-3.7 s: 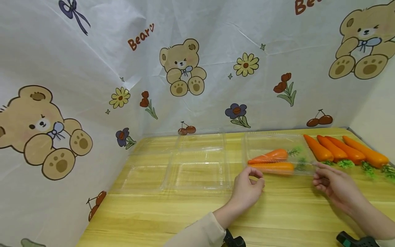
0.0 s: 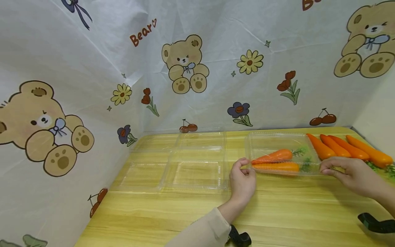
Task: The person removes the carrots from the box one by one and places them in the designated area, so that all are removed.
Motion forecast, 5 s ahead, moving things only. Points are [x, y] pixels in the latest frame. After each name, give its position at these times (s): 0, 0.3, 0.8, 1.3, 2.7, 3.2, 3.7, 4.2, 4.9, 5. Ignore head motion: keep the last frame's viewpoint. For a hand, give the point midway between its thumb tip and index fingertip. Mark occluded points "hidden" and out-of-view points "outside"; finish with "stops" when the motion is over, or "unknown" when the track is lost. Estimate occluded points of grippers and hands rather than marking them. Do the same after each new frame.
clear plastic clamshell box: [285, 154] [285, 154] [285, 155] [284, 152] [282, 141] [280, 138] [276, 137] stops
right hand: [325, 174] [326, 172] [328, 170] [332, 157] [322, 107] [316, 103] [307, 112] [305, 121] [295, 125] [294, 126]

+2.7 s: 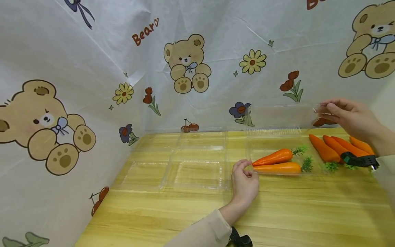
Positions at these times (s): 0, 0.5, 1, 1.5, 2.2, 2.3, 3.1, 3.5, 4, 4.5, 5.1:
clear plastic clamshell box: [284, 142] [282, 139] [278, 138] stops
right hand: [326, 107] [320, 103] [310, 113] [308, 122] [297, 126] [296, 127] [285, 147] [282, 152] [281, 158] [281, 159] [284, 156]

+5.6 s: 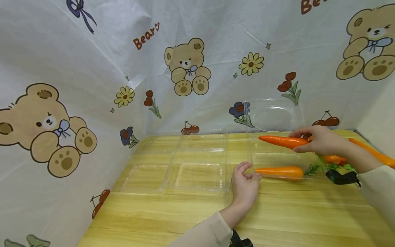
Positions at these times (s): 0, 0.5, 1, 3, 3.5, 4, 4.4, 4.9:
dark orange toy carrot: [287, 142] [304, 146] [328, 161] hidden [365, 198] stops
right hand: [294, 145] [311, 149] [339, 163] unknown

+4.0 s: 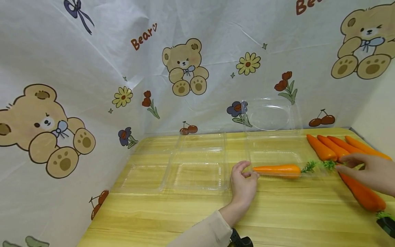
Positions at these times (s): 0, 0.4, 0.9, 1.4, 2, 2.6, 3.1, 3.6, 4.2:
light orange toy carrot: [280, 170] [280, 170] [280, 170] [280, 170] [280, 170] [280, 171] [283, 165] [292, 156] [319, 161]
right hand: [342, 163] [313, 158] [300, 159] [294, 161] [288, 167] [288, 172] [290, 167] [297, 159] [326, 163]

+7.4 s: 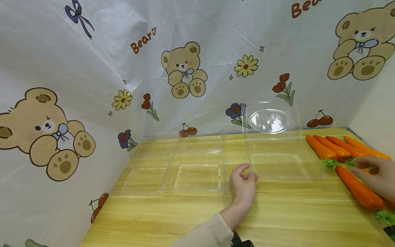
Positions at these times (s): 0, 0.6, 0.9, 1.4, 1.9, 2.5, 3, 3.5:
clear plastic clamshell box: [275, 142] [279, 146] [277, 146] [278, 153] [280, 157] [274, 153] [258, 155] [257, 160]
left hand: [257, 169] [257, 173] [257, 173] [258, 176] [256, 180] [245, 176] [229, 178] [229, 183]
right hand: [357, 163] [313, 135] [309, 130] unknown

